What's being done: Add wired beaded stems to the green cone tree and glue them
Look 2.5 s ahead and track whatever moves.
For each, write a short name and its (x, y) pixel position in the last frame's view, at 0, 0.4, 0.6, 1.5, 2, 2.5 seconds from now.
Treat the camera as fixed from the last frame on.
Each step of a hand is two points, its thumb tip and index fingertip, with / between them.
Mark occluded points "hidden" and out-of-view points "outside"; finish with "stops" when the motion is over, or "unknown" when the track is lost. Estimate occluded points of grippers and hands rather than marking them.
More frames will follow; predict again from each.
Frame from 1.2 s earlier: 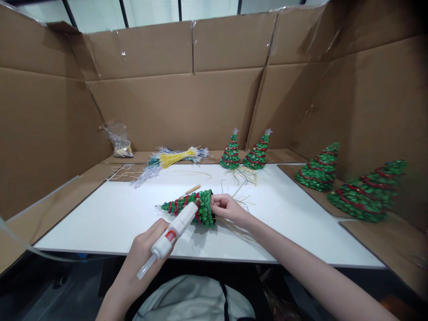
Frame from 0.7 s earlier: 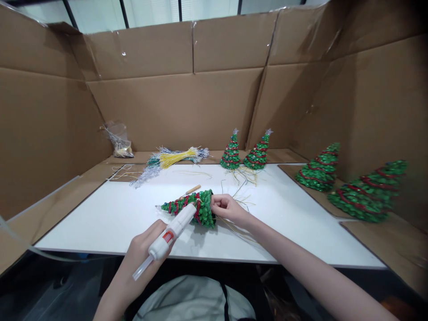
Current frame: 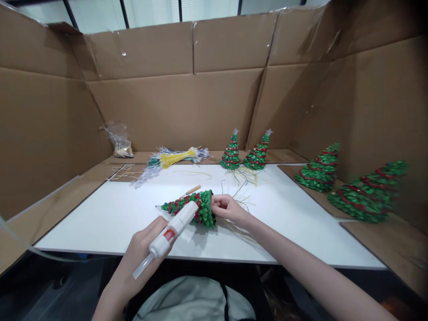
white hot glue gun: (172, 232) (165, 234) (154, 230) (130, 212) (128, 209) (132, 205)
left hand: (172, 237)/(165, 247) (167, 240)/(158, 250) (157, 237)/(153, 241) (139, 221)/(136, 224) (138, 215)/(133, 220) (139, 210)/(130, 212)

